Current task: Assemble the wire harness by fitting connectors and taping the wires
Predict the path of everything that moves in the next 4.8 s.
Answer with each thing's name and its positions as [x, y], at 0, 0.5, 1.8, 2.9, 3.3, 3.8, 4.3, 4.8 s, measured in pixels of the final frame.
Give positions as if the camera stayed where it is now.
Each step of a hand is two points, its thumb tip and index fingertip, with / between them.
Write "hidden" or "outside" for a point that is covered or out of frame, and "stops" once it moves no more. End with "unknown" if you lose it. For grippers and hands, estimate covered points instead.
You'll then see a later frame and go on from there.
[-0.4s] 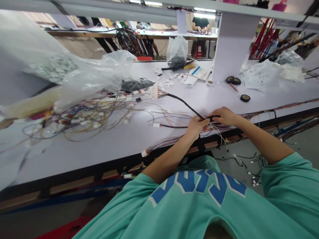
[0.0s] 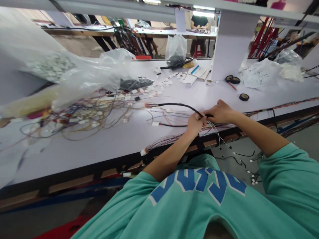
large black tape roll: [210, 116] [210, 111] hidden [217, 103] stops
left hand: [206, 117]/[205, 117] [205, 113]/[205, 110] unknown
right hand: [207, 118]/[204, 115] [208, 113]/[203, 112] [204, 117]/[204, 120] [209, 118]/[210, 118] [219, 111]/[219, 116] [220, 102]/[219, 106] [218, 103]/[216, 104] [215, 108]/[213, 109]

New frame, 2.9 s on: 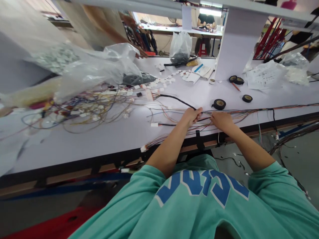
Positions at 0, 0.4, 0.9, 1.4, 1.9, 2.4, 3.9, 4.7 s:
large black tape roll: [219, 104] [219, 104] [219, 104] [219, 104] [219, 104] [219, 104] [218, 104] [226, 108]
partly taped wire harness: [204, 116] [206, 115] [209, 113] [209, 116] [209, 116] [211, 117] [211, 116] [214, 115]
left hand: [202, 108]/[200, 114] [200, 111]/[201, 115] [211, 118]/[209, 116] [210, 116]/[209, 116] [209, 115]/[208, 115] [208, 117]/[208, 118] [212, 102]/[211, 103] [217, 107]/[216, 106]
right hand: [211, 118]/[212, 118] [221, 112]/[221, 117] [223, 103]/[222, 106] [221, 103]/[218, 105] [217, 108]/[215, 109] [218, 106]/[216, 114] [216, 108]/[213, 104] [223, 105]/[220, 104]

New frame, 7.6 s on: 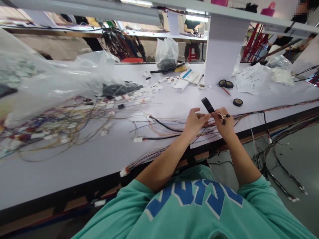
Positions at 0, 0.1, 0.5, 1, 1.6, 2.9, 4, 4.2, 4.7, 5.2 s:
large black tape roll: [208, 106] [201, 107] [207, 124] [209, 122] [198, 110] [194, 109] [202, 115] [203, 113] [188, 124] [192, 127]
partly taped wire harness: [209, 123] [209, 124] [214, 124] [209, 125] [205, 124] [198, 122] [199, 124] [199, 122] [194, 121] [187, 125]
left hand: [209, 113]/[205, 110] [209, 108]/[208, 113] [211, 137]/[210, 117] [208, 116]/[208, 118] [206, 109]/[204, 114] [199, 102]/[200, 113] [196, 109]/[196, 114] [197, 112]/[198, 115] [191, 111]/[189, 116] [191, 114]/[189, 118]
right hand: [212, 113]/[214, 117] [209, 115]/[212, 119] [214, 109]/[219, 114] [208, 111]/[210, 114] [207, 112]/[209, 117] [201, 112]/[204, 115] [200, 117]/[199, 112] [200, 117]/[198, 113] [195, 118]/[191, 113] [194, 136]/[190, 133]

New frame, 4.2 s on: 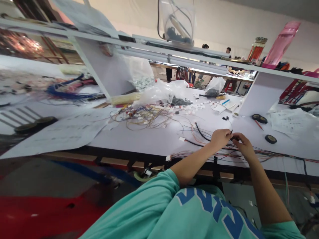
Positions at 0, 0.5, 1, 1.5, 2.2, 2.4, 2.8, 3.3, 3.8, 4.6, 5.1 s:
large black tape roll: [235, 137] [221, 142] [224, 146] [227, 149] [231, 138] [225, 138] [219, 142] [217, 147] [233, 146] [217, 146] [221, 152]
partly taped wire harness: [230, 144] [226, 141] [221, 142] [226, 143] [225, 142] [225, 142] [227, 143] [224, 146] [222, 144] [227, 145] [226, 148]
left hand: [231, 135]/[230, 138] [227, 132]/[224, 136] [227, 134]/[223, 137] [229, 134]/[226, 136] [226, 134]/[224, 137] [227, 133]/[226, 136] [233, 132]/[231, 135] [225, 138]/[220, 141] [223, 139]/[221, 143] [229, 141]/[226, 143] [227, 146]/[224, 149]
right hand: [232, 140]/[230, 136] [227, 138]/[225, 134] [224, 154]/[221, 150] [231, 139]/[227, 137] [230, 142]/[226, 139] [227, 140]/[224, 138] [226, 141]/[227, 143] [226, 148]/[220, 143] [227, 152]/[227, 143] [224, 141]/[222, 139] [220, 162]/[215, 157]

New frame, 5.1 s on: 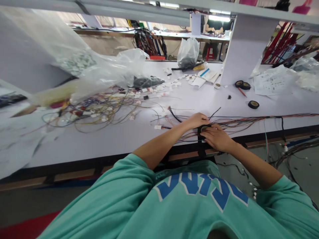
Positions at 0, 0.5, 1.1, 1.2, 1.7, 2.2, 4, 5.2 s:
large black tape roll: [204, 130] [213, 120] [210, 123] [210, 123] [208, 123] [205, 124] [223, 107] [223, 107]
partly taped wire harness: [209, 125] [206, 124] [205, 126] [205, 125] [203, 122] [203, 125] [211, 116] [215, 103]
left hand: [210, 122]/[207, 126] [207, 119]/[203, 123] [206, 123]/[207, 123] [206, 123]/[206, 124] [205, 118]/[204, 123] [204, 117]/[205, 120] [185, 107]/[187, 108] [180, 119]/[182, 108]
right hand: [205, 139]/[199, 136] [211, 124]/[210, 120] [211, 124]/[209, 121] [211, 124]/[209, 122] [208, 119]/[207, 120] [202, 129]/[201, 130] [210, 116]/[207, 115] [212, 99]/[210, 101]

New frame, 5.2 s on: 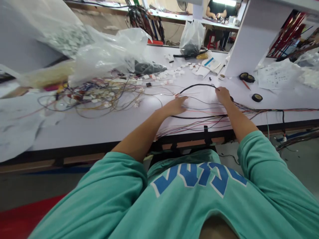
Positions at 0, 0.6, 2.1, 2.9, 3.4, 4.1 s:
partly taped wire harness: [219, 94] [216, 107] [205, 110] [197, 115] [197, 113] [199, 109]
left hand: [185, 108]/[187, 98] [176, 107]/[178, 106] [166, 113]/[169, 113] [150, 113]/[152, 107] [138, 111]/[137, 106] [160, 86]/[165, 84]
right hand: [216, 90]/[215, 93] [209, 112]/[210, 105] [200, 109]/[204, 110] [187, 111]/[188, 114] [165, 114]/[170, 118] [160, 105]/[164, 107]

